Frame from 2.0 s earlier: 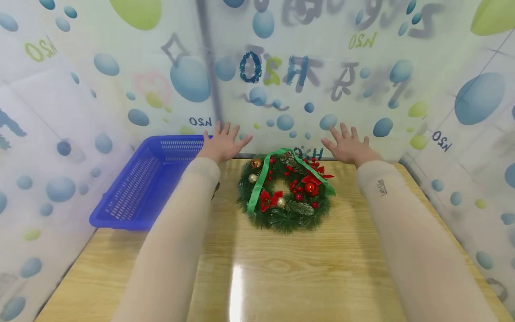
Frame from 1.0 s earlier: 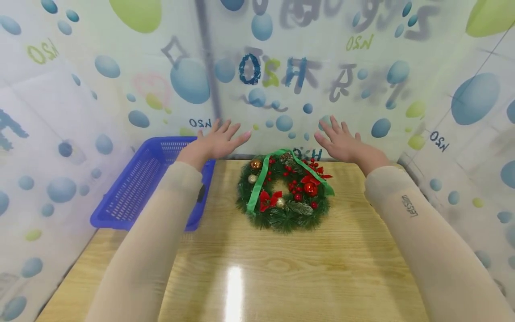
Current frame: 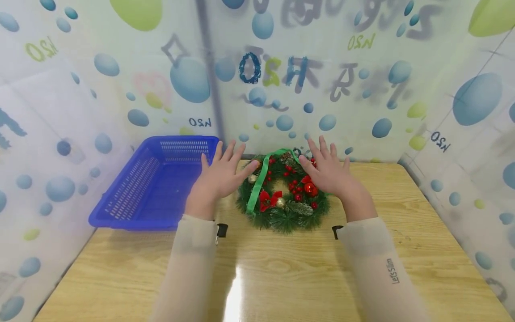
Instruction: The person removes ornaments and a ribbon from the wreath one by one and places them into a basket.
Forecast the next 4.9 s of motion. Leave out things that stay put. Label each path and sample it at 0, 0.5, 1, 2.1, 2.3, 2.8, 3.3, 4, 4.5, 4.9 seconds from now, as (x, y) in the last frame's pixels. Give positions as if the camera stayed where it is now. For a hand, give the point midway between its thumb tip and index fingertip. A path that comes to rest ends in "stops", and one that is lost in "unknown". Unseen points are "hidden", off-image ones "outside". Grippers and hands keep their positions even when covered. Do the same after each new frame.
small pale gold ball ornament: (252, 179) (252, 179) (252, 179) (252, 179) (252, 179) (252, 179) (253, 178) (252, 178) (247, 171) (239, 160)
left hand: (246, 152) (251, 167) (247, 176) (245, 195) (246, 197) (243, 192) (247, 174) (248, 176) (242, 169) (234, 158)
right hand: (300, 148) (303, 160) (308, 173) (324, 192) (321, 191) (317, 191) (316, 192) (317, 194) stops

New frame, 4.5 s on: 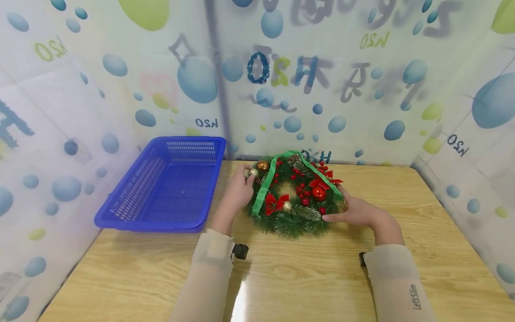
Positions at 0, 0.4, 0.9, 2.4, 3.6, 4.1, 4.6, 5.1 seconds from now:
small pale gold ball ornament: (253, 173) (246, 162) (212, 155) (151, 203) hidden hidden (172, 222) (172, 222)
left hand: (248, 171) (240, 159) (206, 152) (147, 201) (244, 169) (285, 205) stops

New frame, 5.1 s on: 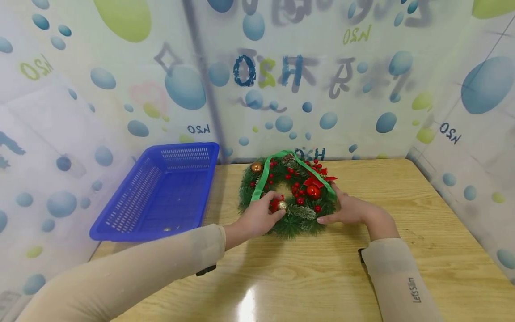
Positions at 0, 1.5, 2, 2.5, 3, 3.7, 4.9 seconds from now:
small pale gold ball ornament: (282, 205) (254, 161) (212, 152) (193, 160) (191, 184) (196, 202) (183, 203)
left hand: (281, 205) (253, 162) (210, 151) (191, 160) (189, 184) (194, 204) (213, 153)

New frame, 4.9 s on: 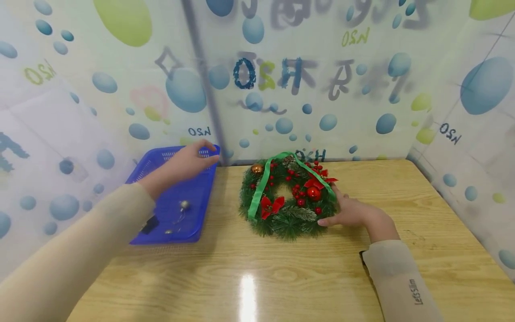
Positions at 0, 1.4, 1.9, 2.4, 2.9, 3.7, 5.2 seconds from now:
shiny copper ball ornament: (257, 169) (256, 166) (256, 167) (256, 168) (256, 168) (255, 165) (238, 150)
left hand: (214, 155) (258, 162) (255, 164) (254, 169) (255, 168) (254, 166) (235, 149)

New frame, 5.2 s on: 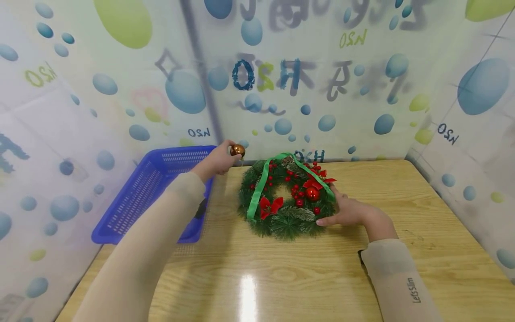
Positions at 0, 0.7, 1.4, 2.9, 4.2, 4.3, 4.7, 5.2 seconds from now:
shiny copper ball ornament: (237, 150) (219, 147) (190, 153) hidden (153, 198) stops
left hand: (234, 149) (216, 146) (188, 155) (174, 175) (252, 120) (263, 121) (291, 138) (303, 157)

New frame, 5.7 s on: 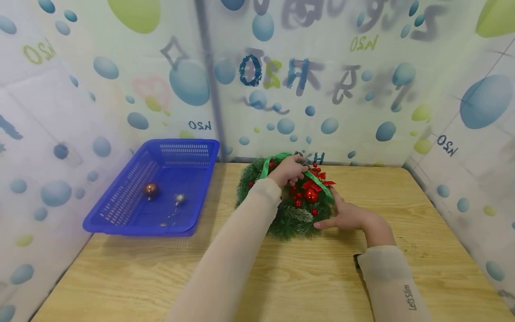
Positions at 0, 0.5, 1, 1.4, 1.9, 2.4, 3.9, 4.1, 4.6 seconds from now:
small red ball ornament: hidden hidden (306, 168) (306, 163) (297, 141) (266, 122) (180, 147) (174, 151) (168, 158)
left hand: (303, 163) (303, 168) (306, 168) (305, 162) (297, 141) (266, 120) (178, 144) (172, 151) (167, 158)

